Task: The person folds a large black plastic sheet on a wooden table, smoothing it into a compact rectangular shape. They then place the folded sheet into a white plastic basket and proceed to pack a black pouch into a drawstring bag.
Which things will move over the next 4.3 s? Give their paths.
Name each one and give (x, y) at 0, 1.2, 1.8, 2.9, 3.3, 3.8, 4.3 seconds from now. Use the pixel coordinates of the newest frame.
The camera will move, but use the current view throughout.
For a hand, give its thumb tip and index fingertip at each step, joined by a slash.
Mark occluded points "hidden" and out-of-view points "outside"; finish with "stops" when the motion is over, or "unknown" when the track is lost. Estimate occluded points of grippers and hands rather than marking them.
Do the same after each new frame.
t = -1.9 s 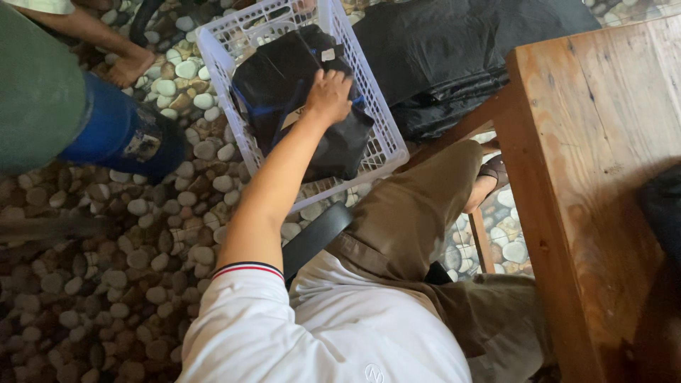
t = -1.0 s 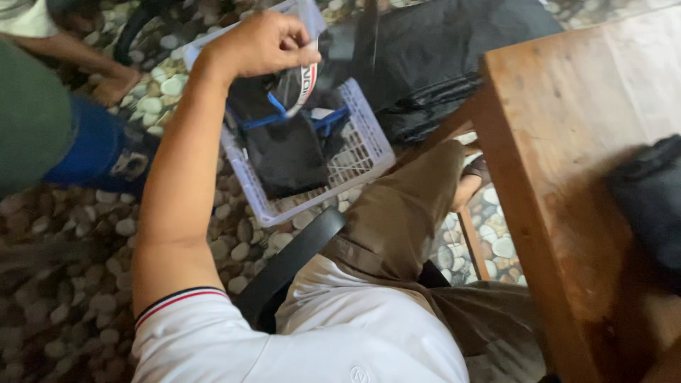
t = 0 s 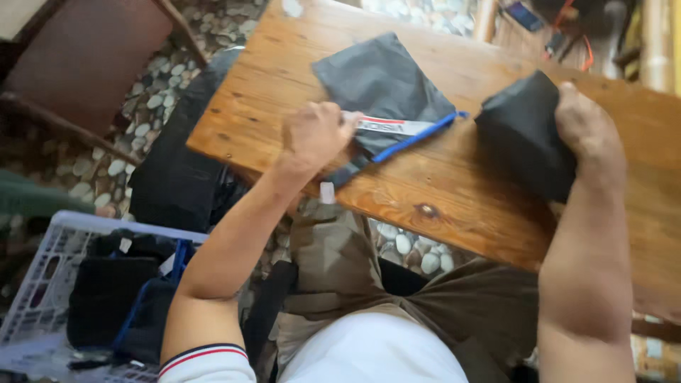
black VISION pouch with blue zipper: (385, 94) (332, 99) (349, 89) (366, 13) (423, 24) (479, 34) (506, 50)
folded black plastic sheet: (527, 133) (495, 150) (468, 140) (450, 156) (454, 159) (447, 147) (443, 161)
left hand: (358, 114)/(332, 125) (396, 86)/(395, 74) (430, 50)/(417, 33) (464, 59)/(447, 70) (500, 97)/(498, 74) (424, 107)/(408, 44) (455, 136)/(437, 87)
right hand: (564, 90)/(555, 97) (508, 116)/(507, 122) (478, 123)/(504, 97) (445, 123)/(459, 93) (470, 112)/(498, 82) (484, 108)/(517, 88) (484, 135)/(517, 108)

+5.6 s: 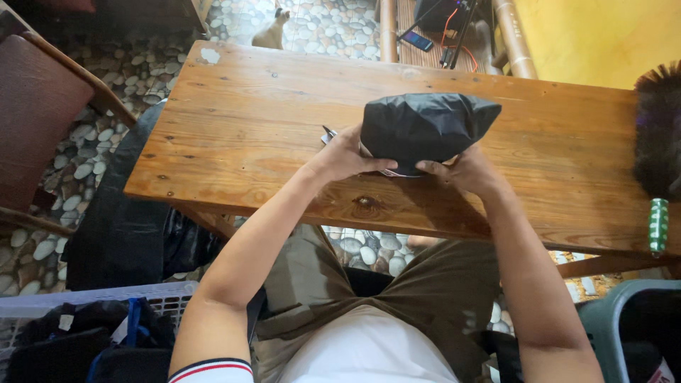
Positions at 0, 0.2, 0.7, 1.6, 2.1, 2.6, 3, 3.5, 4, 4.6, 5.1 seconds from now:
black VISION pouch with blue zipper: (424, 130) (424, 129) (423, 129) (420, 127) (421, 128) (421, 127) (412, 102) (377, 86) (390, 97) (424, 150) (414, 145)
left hand: (395, 175)/(388, 134) (394, 166)/(383, 134) (394, 163)/(382, 138) (396, 159)/(384, 138) (393, 159)/(385, 139) (397, 153)/(385, 138) (394, 133)/(389, 126) (369, 113)/(364, 106) (396, 139)/(421, 156) (422, 132)/(423, 114) (409, 120)/(406, 110)
right hand: (420, 170)/(430, 143) (417, 163)/(427, 145) (449, 143)/(448, 118) (456, 121)/(457, 106) (436, 138)/(443, 118) (433, 133)/(439, 121) (438, 103)/(451, 74) (414, 131)/(429, 101) (421, 100)/(431, 92) (423, 136)/(428, 120) (417, 134)/(432, 96)

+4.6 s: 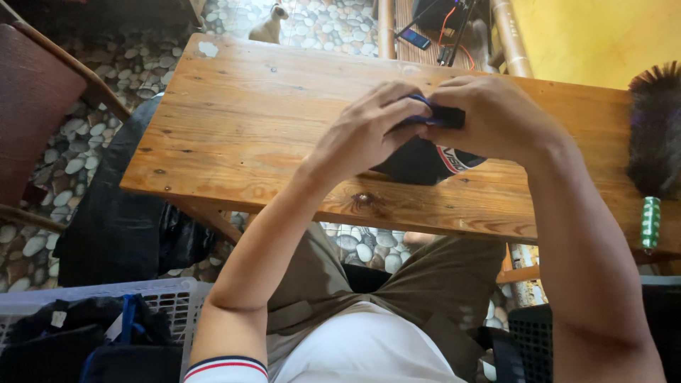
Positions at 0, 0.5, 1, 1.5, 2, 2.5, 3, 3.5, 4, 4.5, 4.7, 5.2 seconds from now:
black VISION pouch with blue zipper: (426, 147) (415, 141) (408, 138) (407, 138) (406, 143) (413, 145) stops
left hand: (424, 128)/(426, 111) (411, 116)/(408, 106) (396, 107)/(394, 102) (393, 107)/(392, 105) (425, 119)/(409, 101) (431, 118)/(417, 110) (432, 115)/(419, 109) (431, 115)/(418, 110) (433, 121)/(436, 109) (440, 127)/(425, 115) stops
right hand: (424, 132)/(430, 116) (419, 131)/(433, 93) (436, 137)/(436, 99) (439, 123)/(436, 114) (438, 118)/(437, 110) (450, 127)/(459, 106) (455, 123)/(461, 117) (450, 122)/(453, 107) (452, 124)/(452, 113) (457, 126)/(452, 107) (462, 121)/(464, 112) (455, 120)/(451, 93)

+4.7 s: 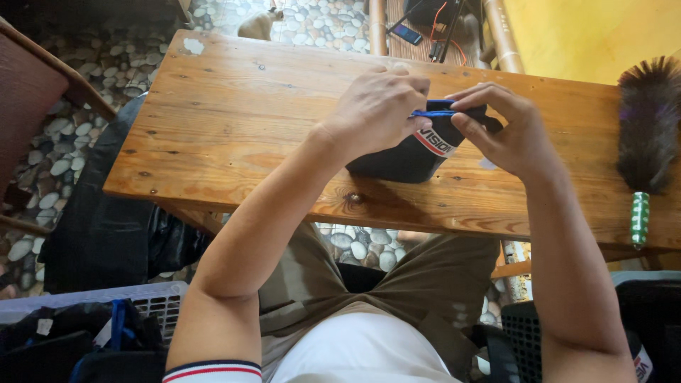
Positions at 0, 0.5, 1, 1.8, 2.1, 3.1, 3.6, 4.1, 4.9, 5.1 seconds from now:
black VISION pouch with blue zipper: (406, 146) (404, 147) (403, 140) (399, 139) (399, 135) (392, 138) (391, 138) (390, 141) (389, 136) (392, 133)
left hand: (431, 125)/(415, 115) (430, 121)/(414, 116) (422, 117)/(415, 101) (415, 111)/(407, 104) (394, 111)/(388, 89) (387, 100)/(384, 90) (385, 100)/(378, 91) (372, 107)/(377, 88) (368, 97)/(364, 107) (371, 98)/(367, 102)
right hand: (453, 120)/(455, 110) (446, 119)/(442, 91) (440, 114)/(441, 105) (426, 114)/(427, 104) (426, 111)/(426, 104) (414, 102)/(413, 98) (412, 101)/(412, 99) (360, 104)/(366, 82) (352, 88)/(361, 79) (356, 87)/(365, 78)

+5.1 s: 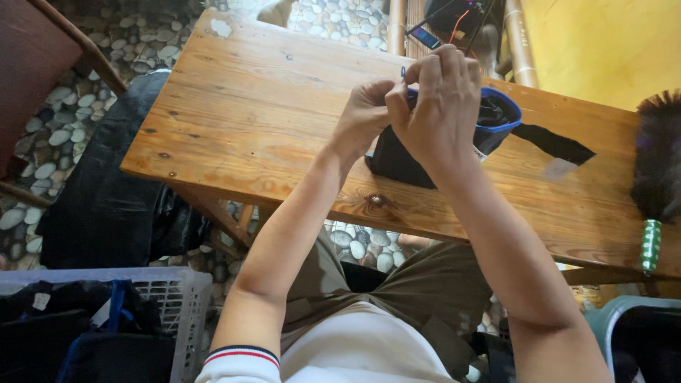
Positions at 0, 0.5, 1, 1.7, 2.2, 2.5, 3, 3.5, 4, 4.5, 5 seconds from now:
black VISION pouch with blue zipper: (431, 138) (432, 139) (433, 138) (432, 138) (423, 141) (422, 143) (420, 142) (422, 138) (408, 135) (404, 133) (405, 138)
left hand: (413, 100)/(408, 104) (410, 103)/(412, 99) (400, 105)/(413, 89) (399, 94)/(406, 85) (400, 92)/(406, 85) (400, 95)/(404, 86) (407, 99)/(408, 89) (400, 103)/(401, 93) (383, 88)/(387, 82) (399, 99)/(397, 84) (437, 121)/(430, 96)
right hand: (401, 88)/(413, 79) (415, 86)/(425, 83) (416, 89)/(426, 86) (411, 85)/(432, 84) (412, 98)/(422, 80) (423, 88)/(423, 86) (421, 90)/(421, 80) (401, 77)/(409, 79) (443, 78)/(449, 85) (445, 113)/(451, 83) (441, 121)/(438, 107)

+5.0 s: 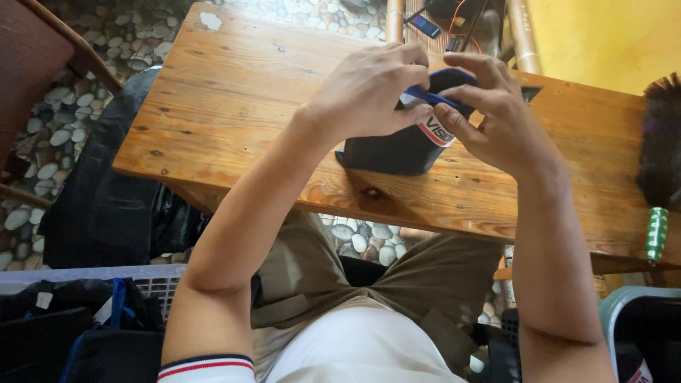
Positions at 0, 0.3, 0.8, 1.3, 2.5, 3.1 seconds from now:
right hand: (435, 113)/(432, 99) (451, 119)/(442, 92) (449, 114)/(449, 97) (450, 103)/(450, 96) (436, 111)/(440, 96) (436, 114)/(444, 100)

